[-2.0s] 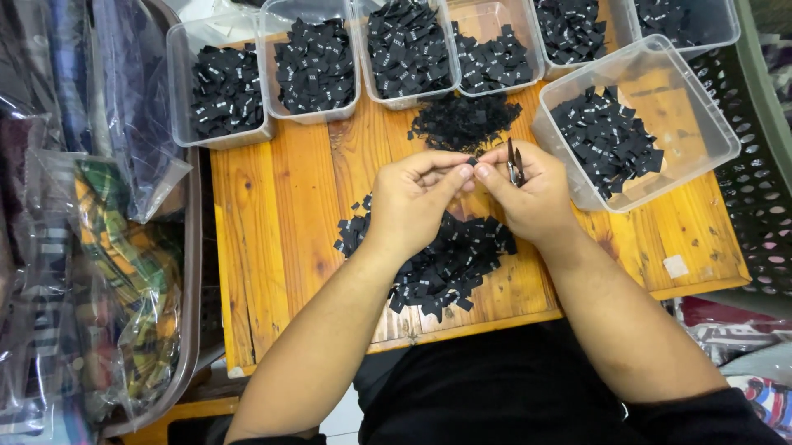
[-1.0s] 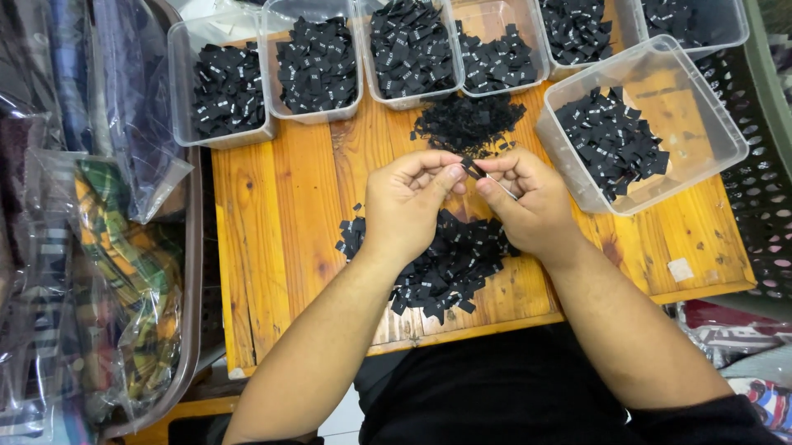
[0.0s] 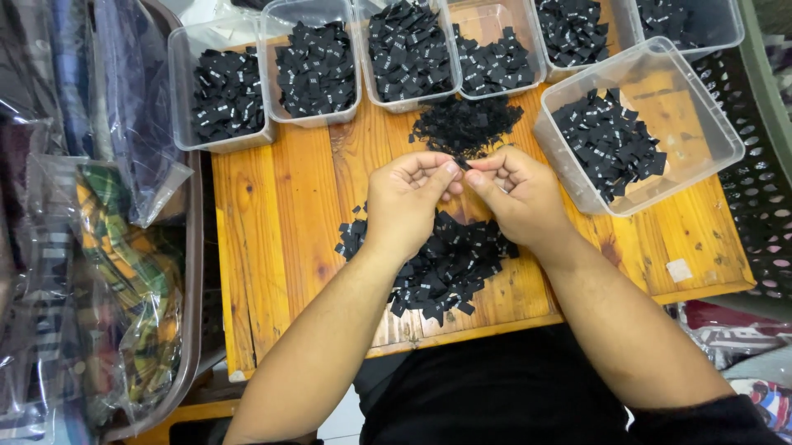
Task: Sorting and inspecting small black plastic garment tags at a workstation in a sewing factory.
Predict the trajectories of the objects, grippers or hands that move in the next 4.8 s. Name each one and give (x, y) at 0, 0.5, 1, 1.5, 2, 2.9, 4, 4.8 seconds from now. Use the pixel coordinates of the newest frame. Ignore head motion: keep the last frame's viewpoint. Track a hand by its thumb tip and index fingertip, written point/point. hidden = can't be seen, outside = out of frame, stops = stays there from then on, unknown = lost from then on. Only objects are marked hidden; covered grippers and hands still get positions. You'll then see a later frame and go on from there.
black metal thread snips: (478, 173) (493, 168) (510, 162) (524, 165) (524, 163) (478, 168) stops
small black garment tag: (460, 162) (457, 158) (480, 180) (478, 177) (478, 171) (458, 157) (463, 166) (458, 162)
left hand: (451, 166)/(453, 160) (453, 162)/(454, 156) (478, 186)/(482, 180) (480, 194)/(482, 191) (477, 182)/(475, 158) (450, 159)/(451, 149) (456, 168)/(458, 161) (450, 162)/(451, 158)
right hand: (475, 174)/(472, 165) (481, 161)/(478, 159) (488, 167)/(484, 186) (486, 174)/(480, 174) (486, 169)/(482, 164) (488, 177)/(484, 160) (477, 180)/(472, 168) (469, 171)/(464, 167)

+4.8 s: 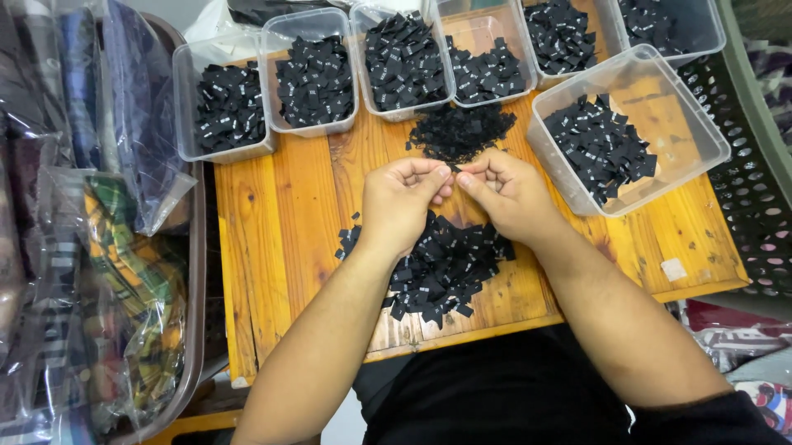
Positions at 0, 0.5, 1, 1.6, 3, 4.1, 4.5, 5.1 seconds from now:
black metal thread snips: (470, 177) (494, 179) (524, 180) (606, 168) (502, 187) (478, 186) (477, 186) (506, 178)
left hand: (446, 168)/(447, 164) (450, 182)/(452, 148) (435, 184)/(443, 178) (337, 246)/(337, 233) (422, 168)/(429, 164) (334, 220)/(334, 217) (349, 229)/(353, 226) (456, 218)/(465, 217)
right hand: (465, 176)/(459, 173) (465, 184)/(468, 163) (495, 182)/(498, 172) (586, 151)/(602, 116) (483, 176)/(481, 164) (480, 199)/(463, 166) (482, 202)/(462, 170) (480, 192)/(473, 186)

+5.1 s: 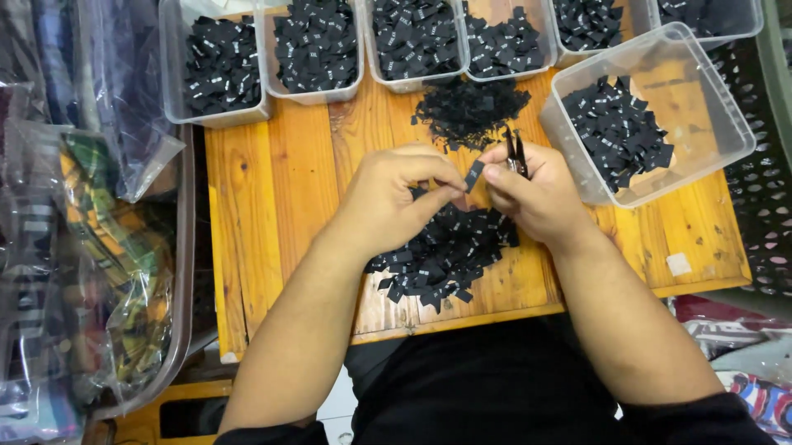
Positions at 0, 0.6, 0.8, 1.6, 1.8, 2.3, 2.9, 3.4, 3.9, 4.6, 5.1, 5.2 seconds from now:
black metal thread snips: (516, 155) (520, 156) (520, 147) (476, 167) (476, 166) (476, 163) (474, 151) hidden hidden (507, 134) (505, 154) (505, 159)
small black garment tag: (473, 174) (474, 166) (469, 158) (465, 156) (466, 156) (467, 156) (469, 147) (472, 143) (452, 143) (448, 140) (456, 149) (456, 149)
left hand: (462, 193)/(473, 192) (475, 180)/(476, 160) (462, 166)/(463, 148) (461, 162)/(467, 159) (461, 161)/(467, 158) (465, 160)/(468, 155) (463, 153)/(468, 150) (462, 148)/(465, 144) (440, 140)/(455, 132) (448, 151)/(438, 128) (455, 157)/(456, 130) (455, 154)/(456, 136)
right hand: (488, 168)/(480, 161) (481, 169)/(480, 164) (502, 156)/(490, 139) (486, 173)/(480, 158) (483, 172)/(479, 159) (484, 170)/(478, 157) (484, 160)/(478, 155) (493, 152)/(486, 146) (510, 137)/(498, 128) (515, 140)/(499, 127) (487, 161)/(483, 143) (479, 167)/(479, 150)

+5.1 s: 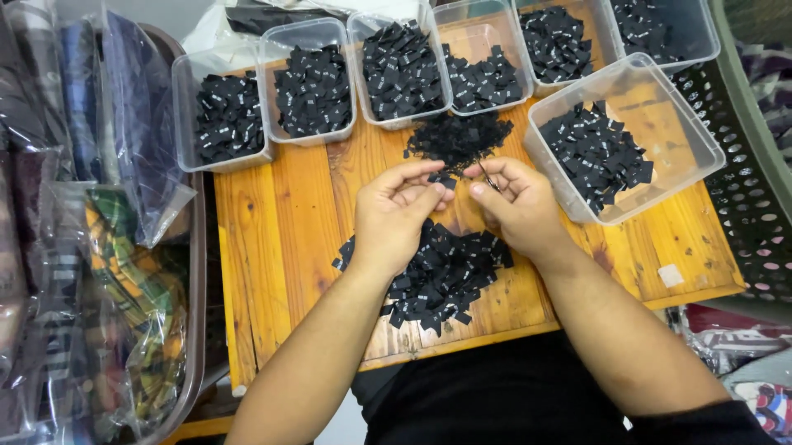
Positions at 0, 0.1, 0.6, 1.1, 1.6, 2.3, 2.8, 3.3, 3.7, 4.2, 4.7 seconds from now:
black metal thread snips: (490, 180) (491, 185) (495, 184) (493, 188) (494, 187) (458, 190) (458, 190) (454, 186) (453, 186) (495, 185) (495, 191)
small black garment tag: (443, 180) (442, 181) (453, 188) (459, 191) (455, 188) (448, 184) (448, 185) (445, 182) (444, 182) (447, 193) (455, 195)
left hand: (443, 188)/(442, 163) (442, 185)/(442, 169) (457, 196)/(457, 186) (458, 197)/(461, 187) (449, 195)/(453, 187) (443, 189)/(446, 184) (442, 190)/(447, 186) (441, 187)/(446, 185) (440, 185)/(444, 184) (422, 185)/(450, 184) (454, 205)/(463, 184)
right hand: (474, 188)/(469, 172) (467, 194)/(466, 178) (472, 186)/(471, 181) (470, 192)/(468, 187) (475, 190)/(468, 182) (466, 199)/(458, 184) (465, 198)/(458, 189) (464, 195)/(459, 189) (464, 192)/(460, 188) (475, 188)/(473, 171) (464, 195)/(465, 184)

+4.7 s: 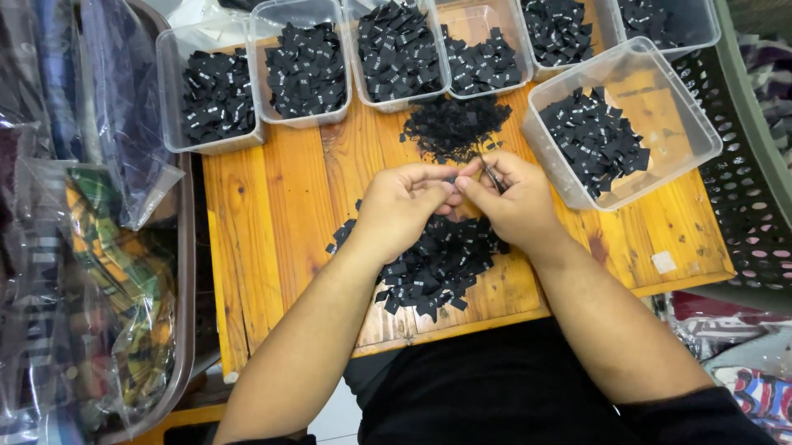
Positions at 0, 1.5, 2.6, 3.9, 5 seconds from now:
black metal thread snips: (493, 177) outside (618, 90) (470, 166) (457, 176)
left hand: (451, 190)/(460, 169) (398, 152)/(397, 142) (350, 185)/(369, 186) (416, 171)/(419, 141) (421, 167)/(424, 159)
right hand: (461, 181)/(462, 169) (711, 12)/(714, 22) (572, 80)/(571, 40) (435, 180)/(435, 173) (448, 180)/(444, 165)

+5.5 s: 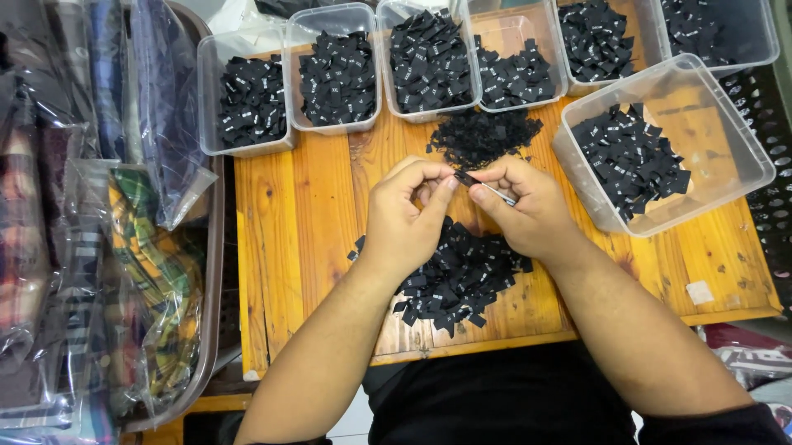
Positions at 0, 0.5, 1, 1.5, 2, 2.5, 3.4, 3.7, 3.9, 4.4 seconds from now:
black metal thread snips: (488, 188) (487, 189) (471, 162) (496, 170) (465, 174) (467, 177) (477, 181) (484, 183) (483, 162) (470, 172)
left hand: (450, 177)/(457, 175) (454, 176)/(457, 174) (449, 183)/(442, 146) (462, 187)/(462, 169) (447, 173)/(450, 166) (453, 177)/(454, 170) (452, 175)/(456, 170) (455, 173)/(458, 171) (455, 176)/(459, 172) (449, 173)/(452, 165)
right hand: (476, 188)/(472, 178) (476, 189)/(472, 178) (490, 166)/(473, 173) (473, 179)/(470, 177) (475, 187)/(469, 172) (479, 185)/(472, 170) (475, 182)/(471, 173) (477, 179)/(473, 174) (487, 166)/(481, 156) (479, 180)/(472, 166)

